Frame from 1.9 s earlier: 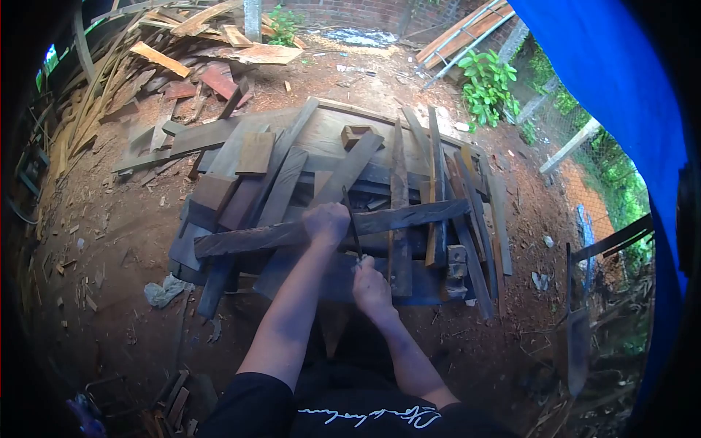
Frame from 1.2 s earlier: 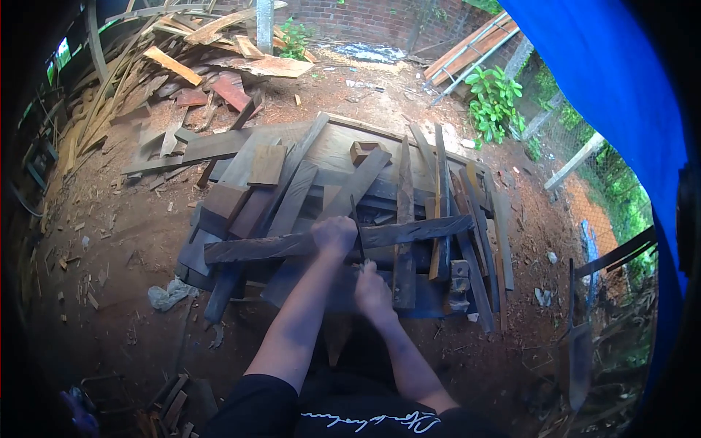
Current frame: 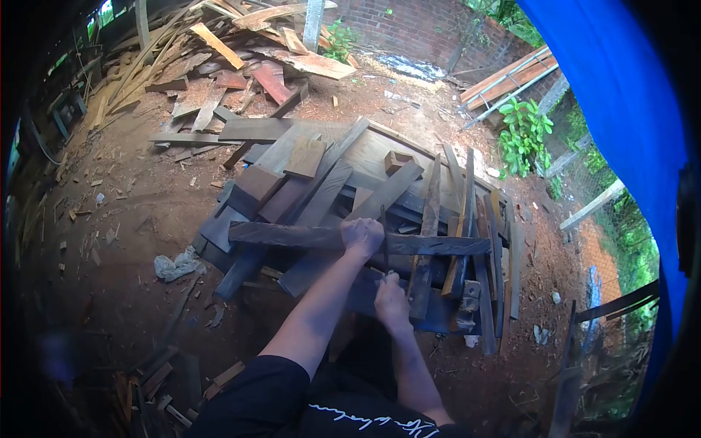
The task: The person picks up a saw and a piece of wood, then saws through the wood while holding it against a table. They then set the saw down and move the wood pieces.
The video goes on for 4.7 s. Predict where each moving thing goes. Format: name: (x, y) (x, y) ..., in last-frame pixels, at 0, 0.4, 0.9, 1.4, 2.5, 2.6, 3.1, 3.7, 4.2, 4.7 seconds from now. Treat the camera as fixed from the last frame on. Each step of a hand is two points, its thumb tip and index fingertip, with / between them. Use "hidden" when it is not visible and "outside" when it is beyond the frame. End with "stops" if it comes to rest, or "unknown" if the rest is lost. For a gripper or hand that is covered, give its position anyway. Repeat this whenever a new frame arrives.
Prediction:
hand saw with thin dark blade: (386, 243) (385, 243) (385, 235) (385, 223) (384, 236) (384, 226) (384, 231) (383, 227) (384, 225) (385, 237)
right hand: (383, 279)/(390, 279) (382, 278)/(388, 279) (382, 273)/(389, 273) (382, 261)/(389, 262) (382, 270)/(388, 272) (382, 263)/(388, 264) (382, 268)/(388, 269) (383, 265)/(388, 266) (383, 264)/(389, 264) (382, 272)/(389, 273)

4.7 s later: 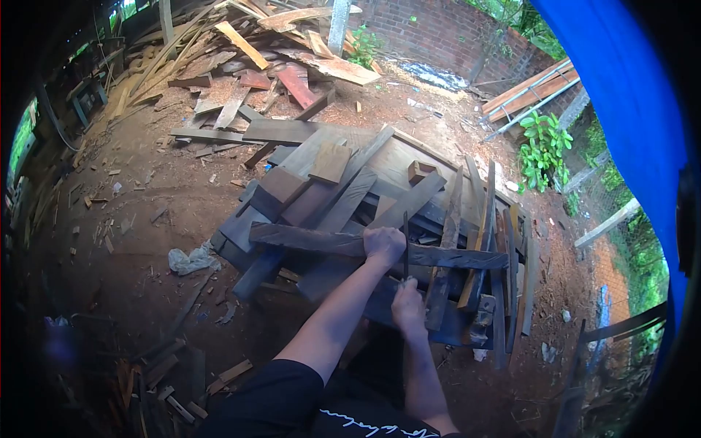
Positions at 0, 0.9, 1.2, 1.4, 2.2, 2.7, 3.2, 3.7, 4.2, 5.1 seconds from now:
hand saw with thin dark blade: (406, 247) (407, 247) (407, 249) (406, 233) (406, 231) (407, 238) (406, 255) (407, 246) (407, 232) (407, 254)
right hand: (402, 282)/(408, 284) (402, 282)/(408, 282) (401, 282)/(408, 283) (404, 270)/(409, 270) (402, 265)/(409, 267) (402, 277)/(409, 276) (401, 291)/(407, 292) (399, 284)/(406, 283) (401, 277)/(406, 273) (400, 296)/(404, 299)

